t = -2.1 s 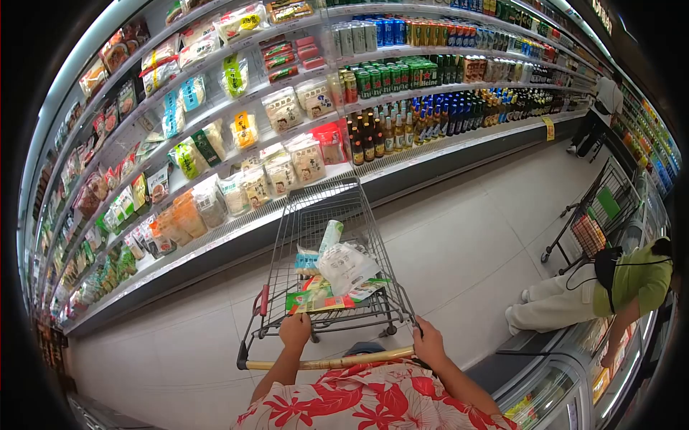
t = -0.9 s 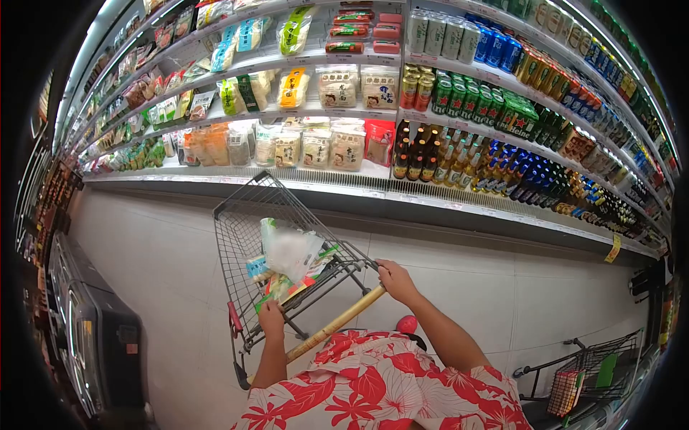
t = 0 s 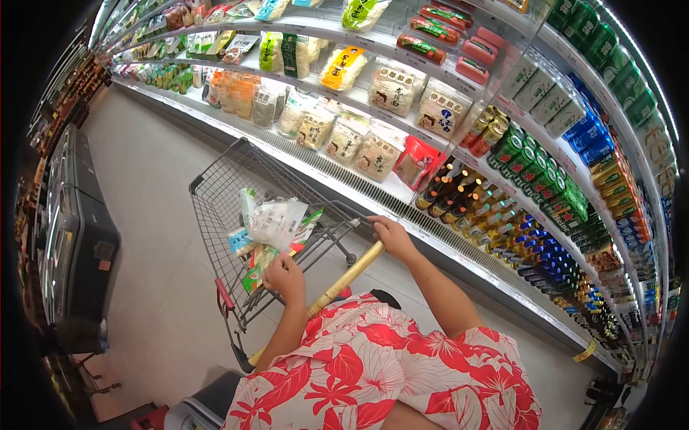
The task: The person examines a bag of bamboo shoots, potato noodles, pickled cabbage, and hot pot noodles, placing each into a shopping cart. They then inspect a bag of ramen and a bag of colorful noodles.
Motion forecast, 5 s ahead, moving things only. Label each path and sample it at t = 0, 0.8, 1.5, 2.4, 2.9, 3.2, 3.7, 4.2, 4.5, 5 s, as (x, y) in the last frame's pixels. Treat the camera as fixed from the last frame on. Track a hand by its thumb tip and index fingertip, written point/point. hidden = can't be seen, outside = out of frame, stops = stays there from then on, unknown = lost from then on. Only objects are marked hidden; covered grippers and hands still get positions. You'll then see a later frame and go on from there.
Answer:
wire shopping cart: (271, 234) (255, 217) stops
clear ramen bag with cartoon face: (378, 154) (378, 154) (380, 153) (383, 151) (378, 126) (363, 107) (304, 119) (249, 157) (238, 170) (253, 170)
left hand: (286, 257)/(286, 260) (326, 183)/(325, 185) (371, 130)/(366, 125) (372, 134)/(367, 133) (362, 111)/(359, 111) (342, 94)/(338, 95) (261, 130)/(264, 121) (232, 193)/(246, 174) (224, 202)/(232, 181) (239, 198)/(241, 181)
right hand: (377, 225)/(370, 220) (371, 168)/(360, 174) (395, 149)/(404, 151) (399, 150)/(401, 148) (400, 123)/(400, 120) (390, 95)/(390, 89) (315, 67)/(311, 64) (240, 103)/(238, 97) (240, 134)/(240, 134) (262, 145)/(256, 165)

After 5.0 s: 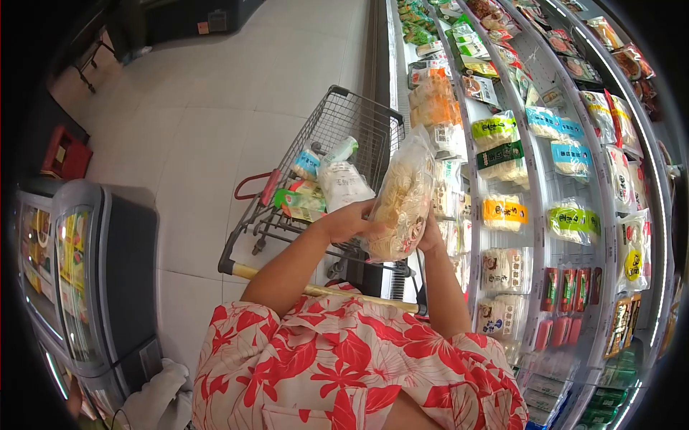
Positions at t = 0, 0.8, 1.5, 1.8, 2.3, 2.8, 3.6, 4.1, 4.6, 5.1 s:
clear ramen bag with cartoon face: (402, 201) (430, 222) (408, 225) (411, 231) (412, 228) (413, 235) (390, 226) (391, 227) (408, 231) (423, 243)
left hand: (385, 227)/(394, 205) (384, 226)/(408, 207) (384, 217)/(387, 207) (396, 233)/(394, 211) (389, 236)/(394, 210) (382, 241)/(392, 214) (373, 208)/(398, 211) (383, 216)/(408, 222) unknown
right hand: (431, 201)/(403, 197) (443, 222)/(420, 206) (424, 253)/(434, 233) (427, 255)/(434, 236) (429, 260)/(440, 239) (432, 269)/(444, 246) (391, 306)/(418, 258) (385, 305)/(409, 258) (373, 310)/(391, 262) (388, 270)/(426, 216)

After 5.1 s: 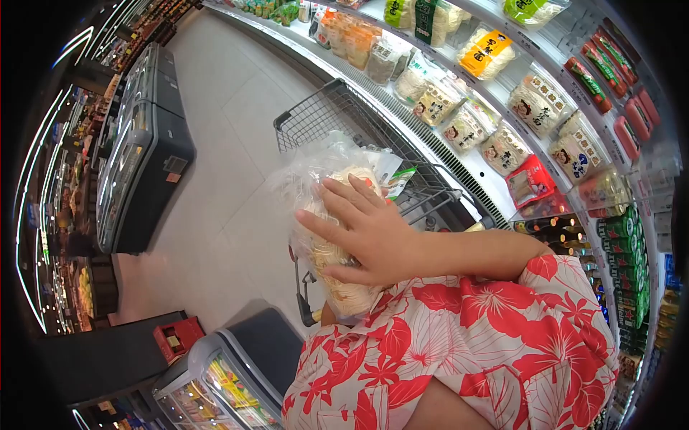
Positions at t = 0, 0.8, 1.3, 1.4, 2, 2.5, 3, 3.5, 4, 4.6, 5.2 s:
clear ramen bag with cartoon face: (337, 224) (335, 225) (338, 228) (338, 228) (334, 231) (366, 178) (376, 176) (375, 174) (351, 166) (356, 179) (306, 194)
right hand: (331, 268)/(303, 213) (337, 281)/(312, 225) (338, 261)/(320, 195) (339, 261)/(321, 203) (351, 290)/(324, 232) (400, 189)/(401, 161) (414, 169)/(410, 163) (410, 166)/(403, 163) (387, 163)/(383, 150) (388, 172)/(383, 167) (339, 207)/(340, 185)

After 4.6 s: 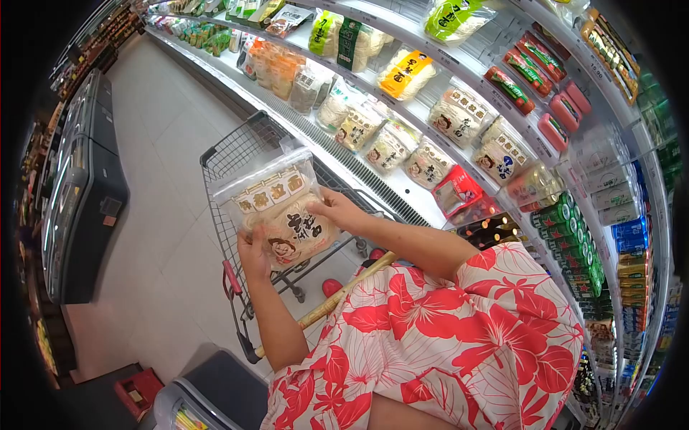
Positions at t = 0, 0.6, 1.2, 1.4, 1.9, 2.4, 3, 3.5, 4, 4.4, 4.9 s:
wire shopping cart: (282, 220) (282, 220) (282, 220) (282, 220) (282, 220) (282, 220) (276, 199) (257, 202) (240, 179) (232, 157) (225, 141)
clear ramen bag with cartoon face: (280, 213) (233, 232) (264, 238) (277, 216) (308, 188) (312, 181) (258, 131) stops
left hand: (257, 226)/(253, 215) (212, 241)/(215, 225) (228, 228)/(235, 223) (240, 200)/(248, 195) (283, 169)/(295, 169) (301, 190)/(301, 189) (263, 228)/(263, 220) (298, 220)/(292, 208) (275, 186)/(271, 179) (252, 163)/(252, 157) (240, 137)/(243, 133)
right hand: (309, 203)/(305, 198) (264, 244)/(264, 221) (293, 250)/(287, 227) (303, 234)/(299, 208) (338, 203)/(330, 183) (340, 216)/(340, 212) (371, 233)/(378, 232) (348, 201)/(354, 198) (320, 167)/(330, 170) (296, 142)/(307, 146) (281, 119)/(291, 121)

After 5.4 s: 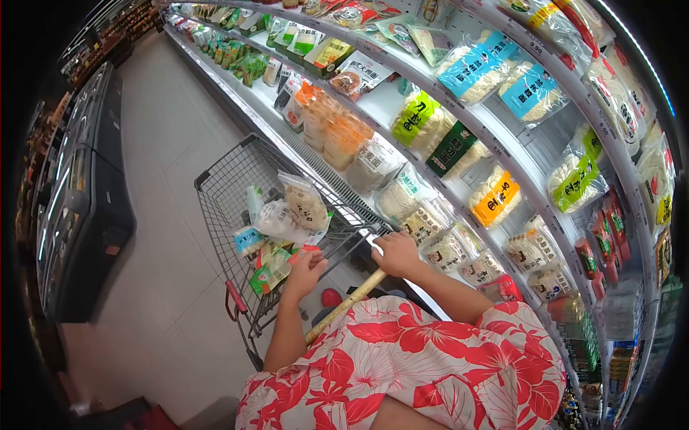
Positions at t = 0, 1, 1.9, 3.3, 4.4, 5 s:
wire shopping cart: (278, 234) (272, 230) (282, 240) (282, 240) (255, 208) (242, 204)
clear ramen bag with cartoon face: (305, 202) (305, 202) (305, 202) (271, 167) (249, 147) (249, 147)
translucent white food bag: (281, 220) (281, 220) (277, 215) (277, 238) (234, 199) (234, 199)
left hand: (324, 263)/(321, 254) (312, 247)/(312, 244) (279, 214)/(279, 214) (252, 252)/(249, 256) (344, 255)/(338, 242) (322, 227)/(322, 224)
right hand: (375, 249)/(380, 246) (360, 235)/(367, 233) (311, 181)/(315, 179) (275, 163)/(280, 165) (341, 231)/(349, 228) (326, 211)/(336, 213)

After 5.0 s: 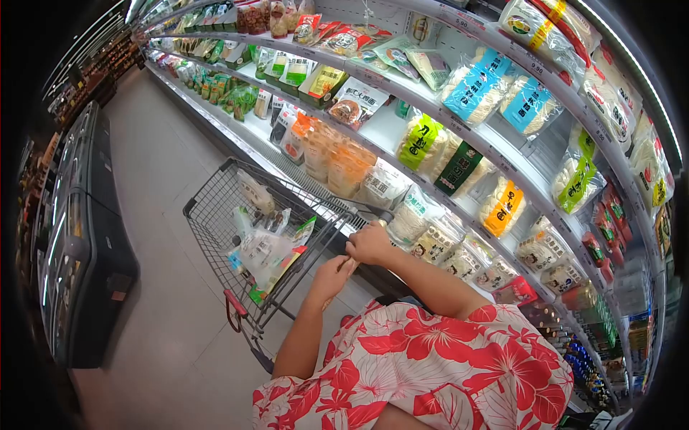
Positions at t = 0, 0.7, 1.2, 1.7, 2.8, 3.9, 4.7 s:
wire shopping cart: (264, 247) (259, 215) (269, 149) (237, 132) stops
pale green bag of colorful noodles: (428, 68) (428, 68) (428, 68) (429, 68) (319, 98) (256, 197) (257, 204)
left hand: (350, 262)/(349, 259) (312, 230)/(309, 235) (336, 120)/(335, 112) (414, 48)/(406, 43) (290, 102)/(297, 100) (228, 205)/(232, 198) (229, 214)/(230, 204)
right hand: (350, 245)/(360, 246) (319, 218)/(327, 219) (335, 157)/(328, 163) (425, 71)/(438, 78) (338, 91)/(340, 84) (272, 186)/(267, 193) (280, 193)/(276, 197)

